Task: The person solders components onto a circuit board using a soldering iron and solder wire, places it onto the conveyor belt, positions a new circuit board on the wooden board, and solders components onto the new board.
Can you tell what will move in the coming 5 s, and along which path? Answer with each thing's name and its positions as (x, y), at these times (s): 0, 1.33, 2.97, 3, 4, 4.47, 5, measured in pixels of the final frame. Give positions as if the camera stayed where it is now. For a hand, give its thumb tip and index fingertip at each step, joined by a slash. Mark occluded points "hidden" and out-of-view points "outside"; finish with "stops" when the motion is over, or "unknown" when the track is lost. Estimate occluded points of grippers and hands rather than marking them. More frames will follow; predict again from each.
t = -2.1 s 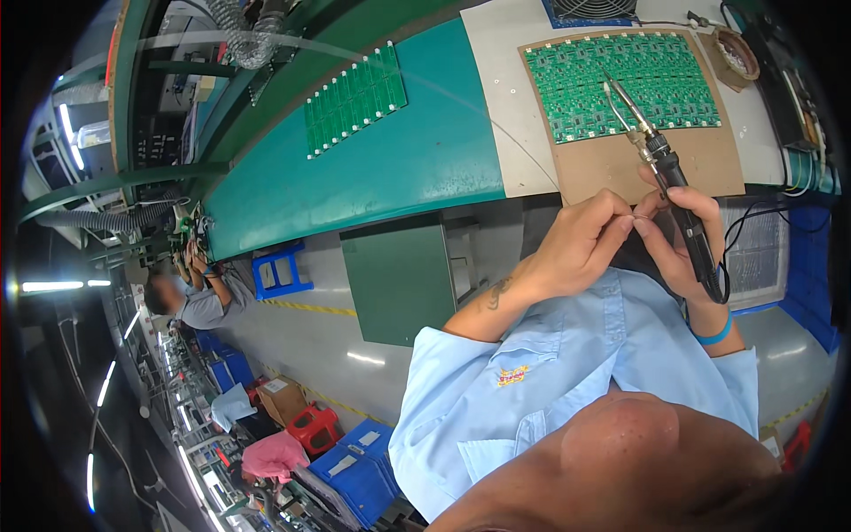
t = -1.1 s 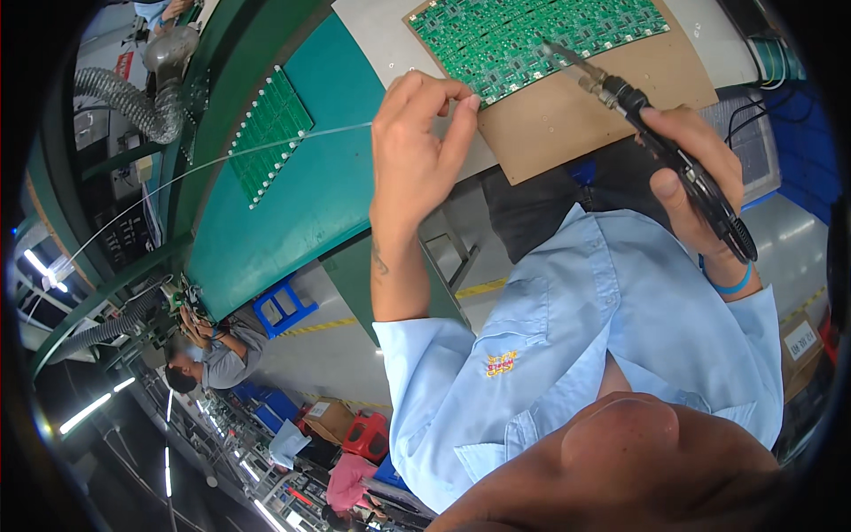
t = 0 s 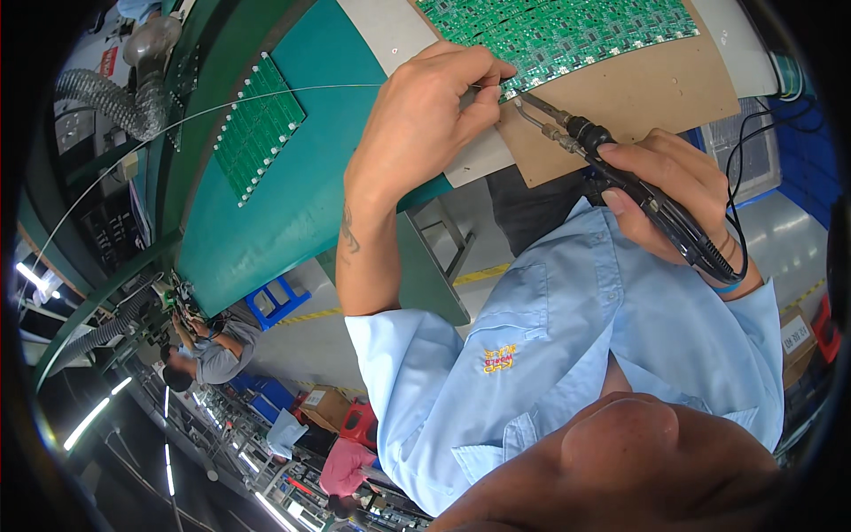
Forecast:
black soldering iron: (605, 153) (600, 153) (763, 92) (768, 89) hidden hidden hidden
thin solder wire: (273, 92) (274, 87) (287, 195) (284, 196) (181, 226) stops
green circuit board panel: (558, 21) (558, 21) (558, 21) (558, 21) (558, 21) (560, 3) (540, 15)
left hand: (486, 93)/(480, 94) (493, 93)/(492, 88) (416, 150)/(414, 122) (418, 155)/(414, 125) (509, 111)/(467, 78) (513, 110)/(452, 69) (431, 107)/(395, 91)
right hand: (610, 192)/(601, 151) (605, 195)/(599, 150) (748, 112)/(755, 75) (752, 103)/(757, 68) unknown

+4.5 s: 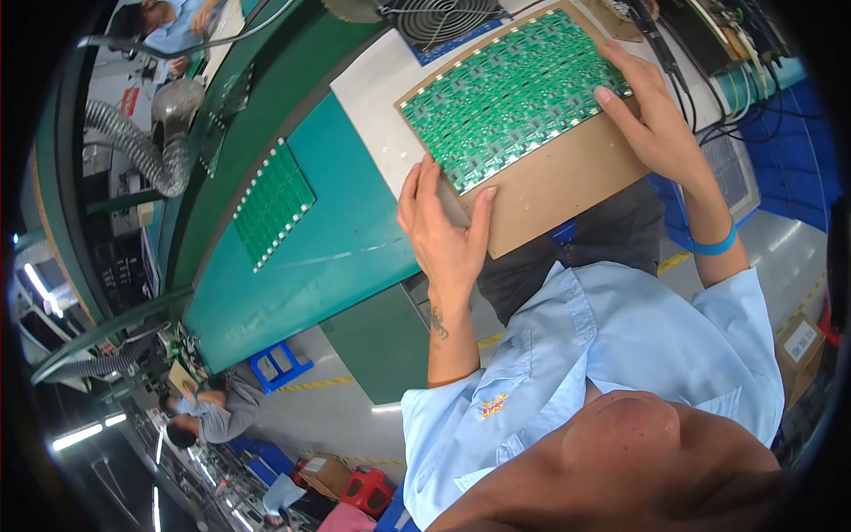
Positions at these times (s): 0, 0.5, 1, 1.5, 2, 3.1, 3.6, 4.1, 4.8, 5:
green circuit board panel: (512, 97) (497, 108) (517, 133) (518, 154) (522, 161) (536, 175) (529, 181) (506, 144) (414, 172) (337, 168)
left hand: (484, 193)/(432, 163) (416, 196)/(388, 183) (410, 208)/(383, 202) (412, 217)/(401, 216) (418, 226)/(404, 222) (418, 233)/(404, 229) (417, 237)/(401, 235) (406, 253)/(393, 230) (331, 290)/(303, 251) (298, 284)/(272, 253)
right hand: (609, 90)/(601, 48) (616, 82)/(606, 51) (631, 90)/(630, 67) (632, 104)/(625, 82) (635, 112)/(628, 88) (644, 131)/(642, 105) (643, 134)/(641, 108) (641, 116)/(631, 79) (601, 117)/(579, 95) (609, 119)/(589, 101)

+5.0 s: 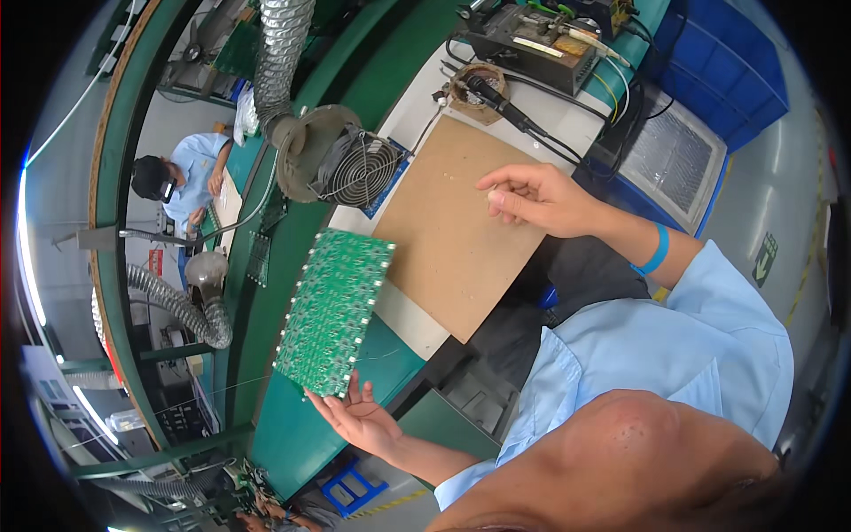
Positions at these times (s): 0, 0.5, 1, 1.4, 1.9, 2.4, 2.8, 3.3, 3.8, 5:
green circuit board panel: (332, 311) (274, 298) (244, 298) (242, 315) (246, 335) (249, 328) (241, 311) (249, 345) stops
left hand: (329, 397)/(308, 379) (293, 355)/(283, 357) (254, 329)/(252, 334) (242, 352)/(241, 349) (243, 377)/(251, 366) (251, 372)/(258, 363) (242, 347)/(250, 343) (252, 361)/(253, 364) (289, 386)/(287, 385) (297, 385)/(291, 386)
right hand: (496, 201)/(479, 195) (525, 197)/(507, 187) (533, 199)/(514, 190) (534, 197)/(515, 190) (539, 192)/(521, 186) (543, 188)/(527, 180) (547, 190)/(531, 182) (510, 225)/(490, 215) (342, 360)/(332, 330) (322, 290)/(309, 277)

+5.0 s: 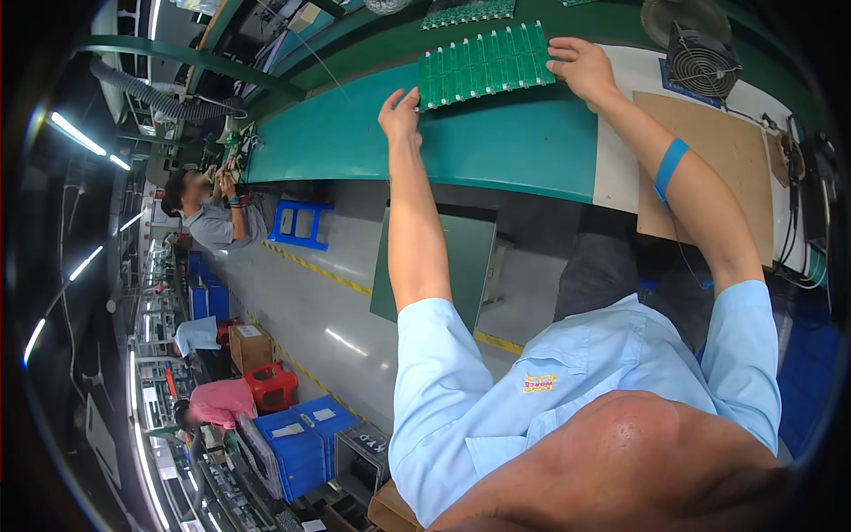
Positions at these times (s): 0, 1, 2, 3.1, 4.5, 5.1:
green circuit board panel: (485, 65) (494, 95) (444, 80) (639, 112) (642, 117) (640, 122)
left hand: (412, 96)/(400, 93) (411, 120)/(423, 110) (389, 119)/(396, 106) (571, 123)/(581, 104) (599, 133)/(602, 136) (584, 134)/(595, 113)
right hand: (551, 66)/(550, 47) (569, 69)/(568, 60) (498, 180)/(501, 177) (679, 188)/(676, 176) (629, 206)/(624, 194) (644, 202)/(636, 181)

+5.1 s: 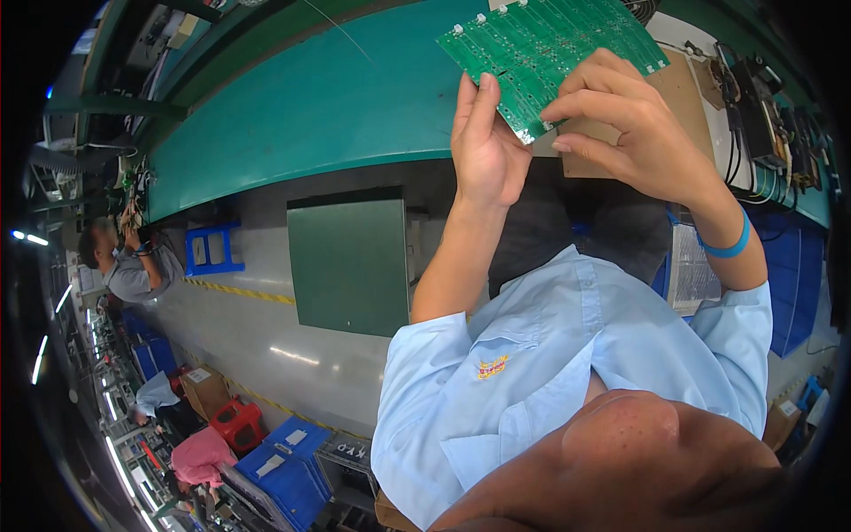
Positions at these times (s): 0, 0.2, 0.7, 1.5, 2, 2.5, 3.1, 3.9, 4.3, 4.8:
green circuit board panel: (552, 56) (550, 56) (535, 68) (448, 84) (399, 95) (464, 103) (569, 116) (550, 114) hidden hidden
thin brown wooden board: (636, 113) (636, 113) (636, 113) (637, 110) (632, 102) (653, 102) (708, 123) (628, 110) (578, 130) (576, 127)
left hand: (486, 79)/(496, 54) (483, 81)/(492, 53) (441, 98)/(459, 69) (348, 149)/(365, 116) (318, 167)/(329, 136) (371, 154)/(385, 125) (482, 126)/(501, 103) (489, 113)/(517, 97) (466, 113)/(518, 101) (499, 137)/(511, 128)
right hand: (570, 143)/(558, 121) (573, 143)/(560, 119) (649, 188)/(654, 149) (652, 185)/(662, 141) (660, 179)/(669, 138) (677, 176)/(682, 140) (706, 192)/(704, 151) (670, 175)/(672, 137) (639, 195)/(639, 152) (629, 205)/(633, 154)

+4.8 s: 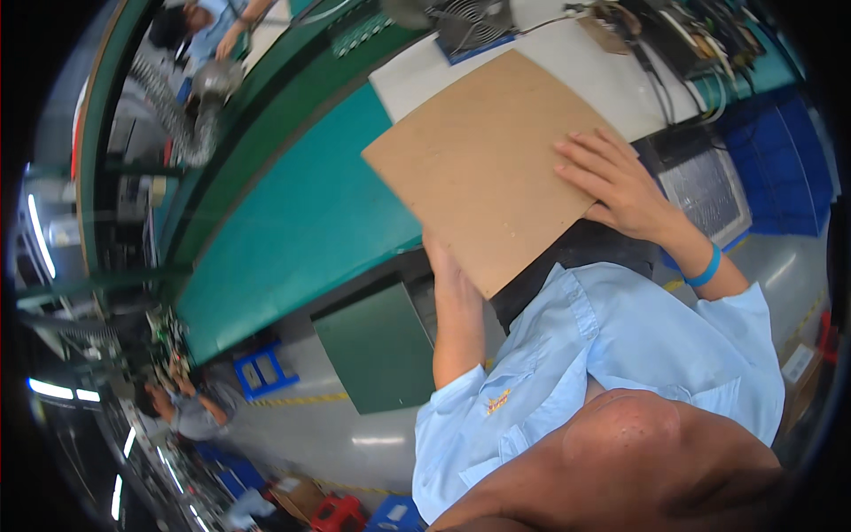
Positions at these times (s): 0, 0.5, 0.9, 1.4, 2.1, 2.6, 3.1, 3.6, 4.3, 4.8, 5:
black soldering iron: (636, 47) (636, 47) (636, 47) (636, 47) (636, 47) (636, 47) (636, 47) (636, 47) (636, 47) (663, 102) (646, 126)
thin solder wire: (227, 226) (227, 226) (227, 226) (227, 226) (227, 226) (227, 226) (227, 226) (227, 226) (374, 134) (517, 82) (655, 42)
thin brown wooden board: (495, 169) (471, 159) (459, 156) (413, 108) (526, 150) (516, 144) stops
left hand: (440, 208)/(450, 192) (419, 201)/(436, 174) (410, 204)/(427, 168) (432, 175)/(379, 130) (556, 194)/(516, 141) (546, 188)/(515, 141) (547, 186)/(516, 138) (438, 257)/(427, 220) (405, 274)/(404, 267) (518, 214)/(524, 211) (572, 201)/(574, 199)
right hand: (583, 207)/(561, 161) (569, 194)/(542, 171) (561, 190)/(534, 173) (521, 232)/(508, 187) (523, 236)/(528, 190) (531, 239)/(522, 228) (531, 232)/(528, 236) (631, 97)/(603, 92) (695, 76)/(661, 53) (666, 122)/(654, 90) (644, 162)/(644, 121)

